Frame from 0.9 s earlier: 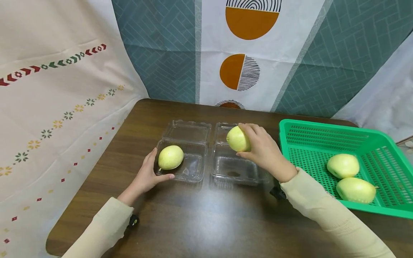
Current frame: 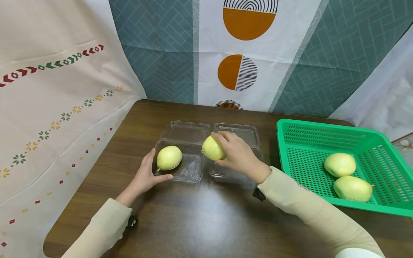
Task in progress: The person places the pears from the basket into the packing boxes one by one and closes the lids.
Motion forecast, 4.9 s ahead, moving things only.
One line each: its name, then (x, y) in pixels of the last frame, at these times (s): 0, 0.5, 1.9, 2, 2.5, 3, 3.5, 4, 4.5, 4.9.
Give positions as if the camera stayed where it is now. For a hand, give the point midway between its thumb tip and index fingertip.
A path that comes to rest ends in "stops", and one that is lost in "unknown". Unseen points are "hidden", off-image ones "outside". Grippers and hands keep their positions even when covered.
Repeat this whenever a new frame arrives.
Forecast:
yellow-green pear: (214, 148) (200, 152) (187, 159) (186, 159) (185, 163) (186, 164) (186, 166) stops
right hand: (212, 150) (198, 154) (185, 162) (184, 162) (183, 165) (184, 165) (184, 165) (186, 165) (187, 151) (193, 132)

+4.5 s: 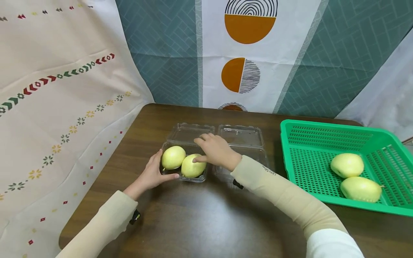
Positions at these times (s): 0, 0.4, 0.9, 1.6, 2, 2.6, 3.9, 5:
clear plastic clamshell box: (188, 156) (188, 156) (188, 156) (187, 154) (187, 151) (186, 147) (183, 151) (181, 155)
left hand: (167, 161) (162, 144) (160, 123) (167, 123) (164, 123) (158, 117) (154, 122) (149, 135)
right hand: (192, 151) (197, 133) (207, 124) (212, 127) (210, 126) (213, 120) (210, 124) (206, 142)

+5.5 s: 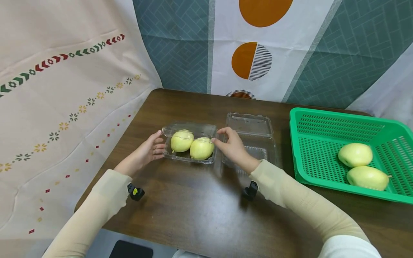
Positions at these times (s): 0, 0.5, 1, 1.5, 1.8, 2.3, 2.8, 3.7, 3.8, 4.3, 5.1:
left hand: (159, 135) (161, 144) (163, 149) (163, 150) (164, 151) (165, 154) (165, 153) (165, 149) stops
right hand: (213, 137) (212, 144) (212, 151) (211, 158) (212, 160) (211, 161) (211, 162) (209, 158) stops

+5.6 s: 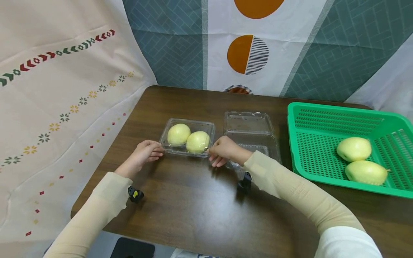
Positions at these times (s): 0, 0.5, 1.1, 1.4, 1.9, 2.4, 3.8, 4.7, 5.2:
left hand: (159, 145) (155, 135) (169, 133) (181, 131) (196, 132) (209, 134) (233, 144) (236, 147) (237, 150)
right hand: (206, 155) (209, 152) (216, 146) (224, 144) (237, 140) (245, 136) (292, 139) (322, 147) (338, 151)

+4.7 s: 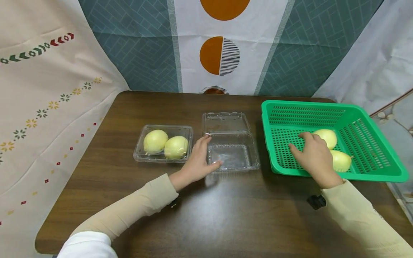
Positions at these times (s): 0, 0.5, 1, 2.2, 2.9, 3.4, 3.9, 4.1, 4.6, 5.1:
right hand: (294, 141) (309, 144) (317, 146) (330, 160) (328, 163) (328, 162) (328, 162) (328, 161) (329, 160) (328, 157)

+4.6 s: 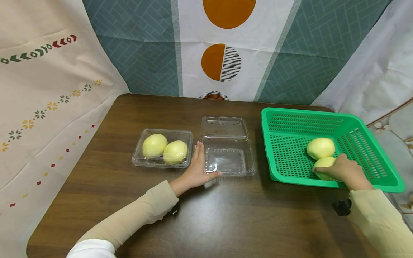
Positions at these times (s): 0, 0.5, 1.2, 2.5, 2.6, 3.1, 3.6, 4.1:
yellow-green pear: (328, 168) (328, 166) (326, 153) (312, 139) (311, 138) (303, 133) (292, 132) (276, 131)
right hand: (327, 168) (327, 165) (325, 149) (311, 137) (309, 136) (301, 131) (290, 130) (274, 129)

